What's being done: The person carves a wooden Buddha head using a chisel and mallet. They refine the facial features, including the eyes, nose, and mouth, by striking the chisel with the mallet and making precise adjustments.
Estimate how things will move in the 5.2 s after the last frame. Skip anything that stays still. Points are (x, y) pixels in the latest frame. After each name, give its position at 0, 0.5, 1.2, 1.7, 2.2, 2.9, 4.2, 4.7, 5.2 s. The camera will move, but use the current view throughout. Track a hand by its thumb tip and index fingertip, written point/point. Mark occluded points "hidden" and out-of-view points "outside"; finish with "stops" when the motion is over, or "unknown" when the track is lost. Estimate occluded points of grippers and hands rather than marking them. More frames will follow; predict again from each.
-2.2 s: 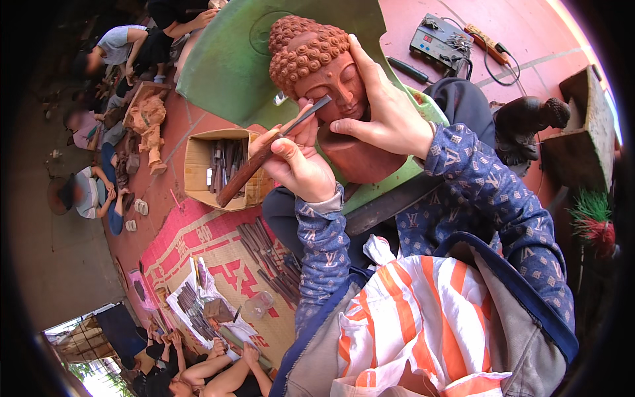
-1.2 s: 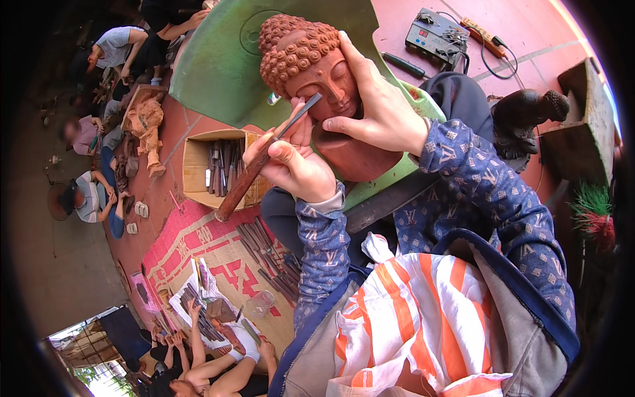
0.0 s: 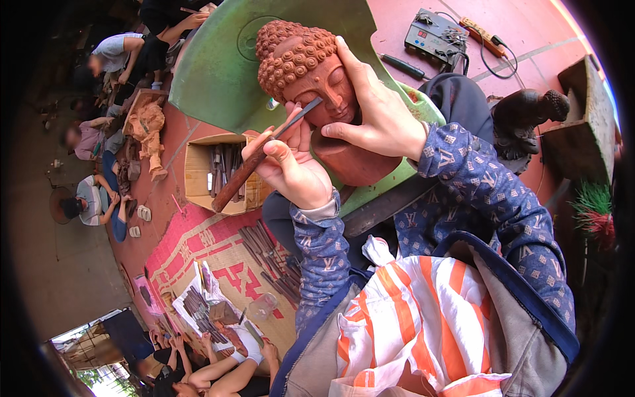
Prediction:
chisel with dark brown wooden handle: (261, 155) (256, 151) (234, 215) (438, 205) (444, 214) (393, 112) (382, 104) (380, 103) (378, 113)
left hand: (261, 142)/(264, 130) (247, 155)/(259, 136) (240, 216)/(253, 200) (415, 235)/(403, 226) (368, 233)/(362, 240) (352, 122)/(262, 96) (361, 105)/(269, 88) (359, 106)/(269, 91) (359, 106)/(270, 94)
right hand: (329, 131)/(343, 40) (329, 132)/(345, 39) (393, 87)/(392, 34) (447, 228)/(428, 201) (446, 242)/(423, 225) (391, 133)/(374, 121) (383, 116)/(383, 109) (376, 122)/(376, 114) (371, 132)/(369, 120)

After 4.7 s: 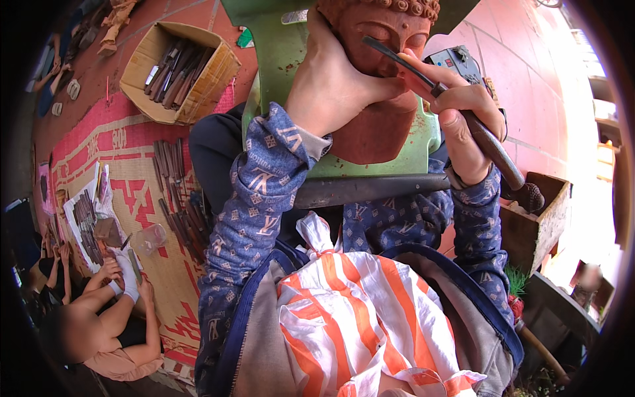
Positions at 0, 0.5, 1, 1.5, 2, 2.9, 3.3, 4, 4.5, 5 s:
chisel with dark brown wooden handle: (453, 102) (448, 110) (451, 102) (449, 108) (459, 99) (464, 88) (459, 105) (464, 86) (459, 117) (421, 217)
left hand: (400, 82)/(316, 2) (402, 83)/(314, 5) (404, 85)/(329, 13) (399, 84)/(328, 14) (395, 84)/(319, 15) (398, 86)/(327, 14) (396, 85)/(321, 11) (396, 85)/(322, 10) (389, 88)/(321, 11) (361, 234)/(369, 220)
right hand: (443, 117)/(433, 106) (433, 121)/(427, 107) (436, 108)/(429, 98) (433, 112)/(428, 100) (451, 101)/(441, 97) (448, 90)/(439, 85) (438, 107)/(434, 101) (444, 86)/(440, 84) (446, 125)/(432, 116) (400, 251)/(406, 219)

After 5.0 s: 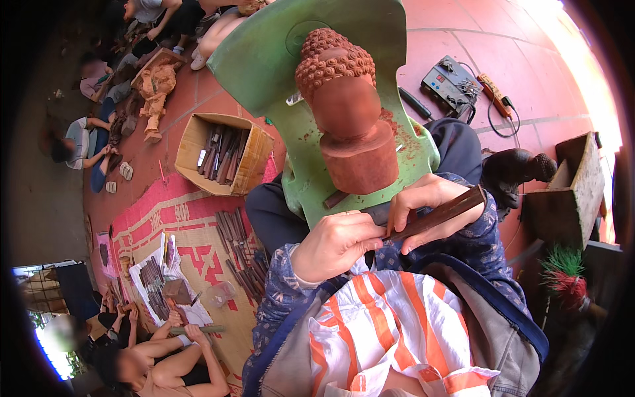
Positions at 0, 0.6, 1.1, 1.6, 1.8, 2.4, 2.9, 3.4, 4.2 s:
chisel with dark brown wooden handle: (422, 222) (320, 242) (318, 191) (318, 158) (318, 160) (320, 162) (321, 163) (327, 167) (305, 151)
left hand: (377, 248)/(381, 235) (369, 229)/(362, 221) (342, 186)/(340, 172) (336, 145)/(331, 131) (335, 144)/(330, 132) (343, 143)/(331, 132) (342, 142)/(330, 131) (346, 144)/(332, 135) (328, 135)/(319, 125)
right hand: (408, 253)/(406, 226) (386, 218)/(389, 218) (403, 156)/(407, 154) (353, 176)/(376, 102) (351, 177)/(372, 101) (353, 180)/(372, 100) stops

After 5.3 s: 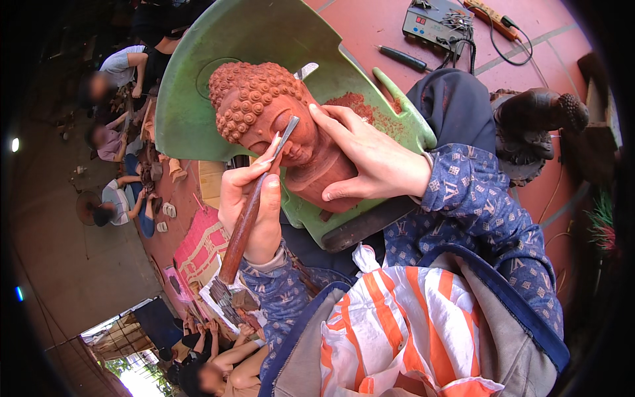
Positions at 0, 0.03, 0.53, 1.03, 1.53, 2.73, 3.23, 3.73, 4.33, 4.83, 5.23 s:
chisel with dark brown wooden handle: (253, 198) (251, 198) (242, 242) (227, 272) (245, 255) hidden hidden hidden hidden hidden hidden
gouge with glossy reddish-brown handle: hidden hidden hidden hidden hidden (278, 250) (380, 221) (371, 176) (354, 160) (354, 164) (349, 161)
long dark wooden mallet: (384, 215) (384, 215) (384, 215) (384, 215) (384, 215) (389, 206) (530, 228) (471, 233) (504, 220) (504, 226) (501, 227)
left hand: (270, 177)/(263, 168) (271, 177)/(263, 168) (252, 230)/(249, 221) (218, 262)/(233, 263) (230, 252)/(238, 246) (282, 259)/(279, 236) (423, 240)/(424, 235) (455, 242)/(421, 201) (454, 228)/(416, 189) (457, 235)/(418, 195) (450, 228)/(408, 194)
right hand: (330, 195)/(318, 105) (330, 195)/(318, 105) (333, 188)/(305, 106) (411, 114)/(405, 101) (455, 104)/(450, 94) (420, 203)/(401, 180) (493, 203)/(511, 174) (456, 172)/(472, 168) (472, 162)/(482, 157) (472, 165)/(485, 158) (468, 168)/(483, 158)

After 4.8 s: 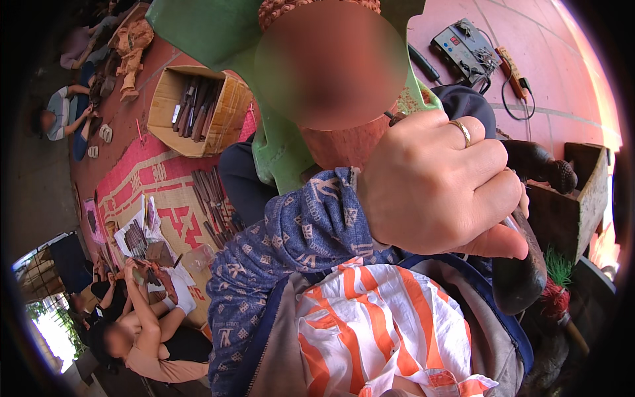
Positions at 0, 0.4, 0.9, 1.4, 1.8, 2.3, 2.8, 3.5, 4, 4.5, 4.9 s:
gouge with glossy reddish-brown handle: (417, 134) (415, 128) (415, 126) (406, 142) (408, 138) (446, 138) (443, 137) (418, 169) (429, 152) (436, 138) (437, 140)
long dark wooden mallet: (518, 248) (518, 248) (518, 251) (512, 247) (515, 247) (577, 248) (564, 227) (549, 248) (532, 259) (548, 262) (587, 258)
left hand: (515, 246)/(481, 195) (511, 237)/(474, 191) (510, 247)/(469, 193) (499, 270)/(446, 209) (501, 267)/(453, 201) (538, 253)/(489, 163) (540, 236)/(488, 161) (518, 274)/(466, 217) (525, 257)/(477, 194) (532, 255)/(479, 179) (552, 223)/(493, 162)
right hand: (482, 184)/(498, 183) (480, 185)/(496, 183) (478, 189)/(491, 188) (477, 192)/(491, 191) (480, 189)/(495, 187) (511, 172)/(531, 175) (516, 166)/(529, 172) (499, 185)/(515, 188) (493, 179)/(507, 181) (494, 180)/(508, 182) (534, 171)/(550, 178)

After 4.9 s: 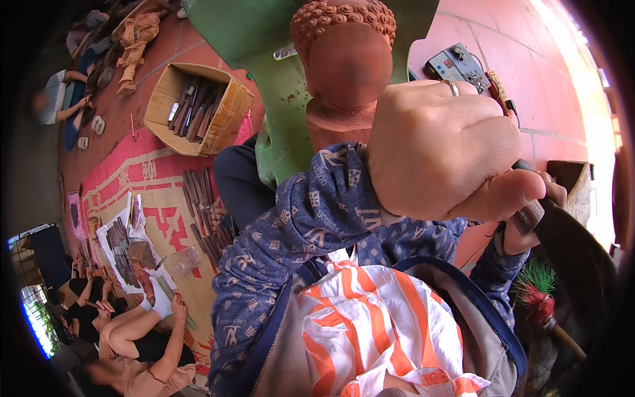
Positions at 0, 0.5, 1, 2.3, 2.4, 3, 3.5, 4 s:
gouge with glossy reddish-brown handle: (442, 139) (439, 139) (390, 236) (265, 191) (272, 202) (333, 170) stops
long dark wooden mallet: (570, 248) (546, 239) (525, 273) (475, 273) (477, 271) (466, 270) (457, 273) (423, 286)
left hand: (536, 201)/(485, 159) (522, 180)/(478, 153) (447, 321)/(423, 257) (329, 161)/(322, 151) (334, 161)/(326, 149) (365, 104)/(360, 96) stops
right hand: (518, 178)/(533, 184) (514, 189)/(527, 187) (487, 205)/(503, 212) (437, 216)/(454, 216) (438, 215)/(454, 215) (427, 217)/(443, 218) (422, 221)/(437, 220) (407, 235)/(424, 231)

